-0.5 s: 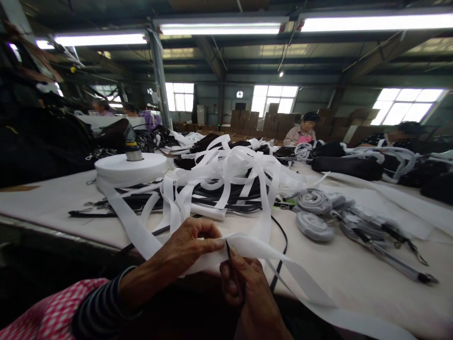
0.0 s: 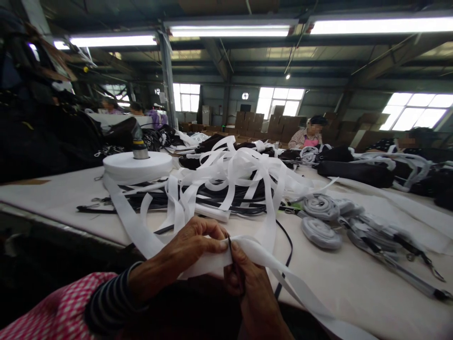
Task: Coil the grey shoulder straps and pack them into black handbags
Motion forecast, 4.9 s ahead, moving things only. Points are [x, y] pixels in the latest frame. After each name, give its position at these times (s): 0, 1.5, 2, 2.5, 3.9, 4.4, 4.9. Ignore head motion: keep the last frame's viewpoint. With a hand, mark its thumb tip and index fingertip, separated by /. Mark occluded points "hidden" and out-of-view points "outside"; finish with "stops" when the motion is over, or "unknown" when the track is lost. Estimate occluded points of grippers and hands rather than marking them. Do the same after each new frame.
long white fabric tape: [238, 247] [240, 235] [223, 223] [209, 126] [122, 205] [102, 249] [102, 264]
left hand: [229, 247]/[223, 250] [231, 231]/[223, 229] [216, 225]/[209, 226] [174, 134]/[174, 137] [103, 189]/[106, 198] [104, 237]/[105, 247] [118, 237]/[110, 249]
right hand: [233, 240]/[229, 254] [230, 319]/[230, 281] unknown

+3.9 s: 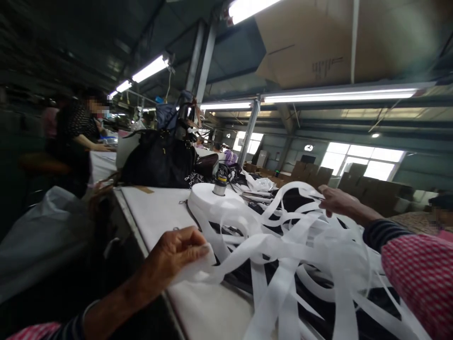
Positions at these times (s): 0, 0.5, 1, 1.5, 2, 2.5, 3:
long white fabric tape: [205, 260] outside hidden outside outside hidden hidden
left hand: [211, 247]/[204, 253] outside unknown
right hand: [327, 198]/[320, 193] [321, 250]/[310, 252] unknown

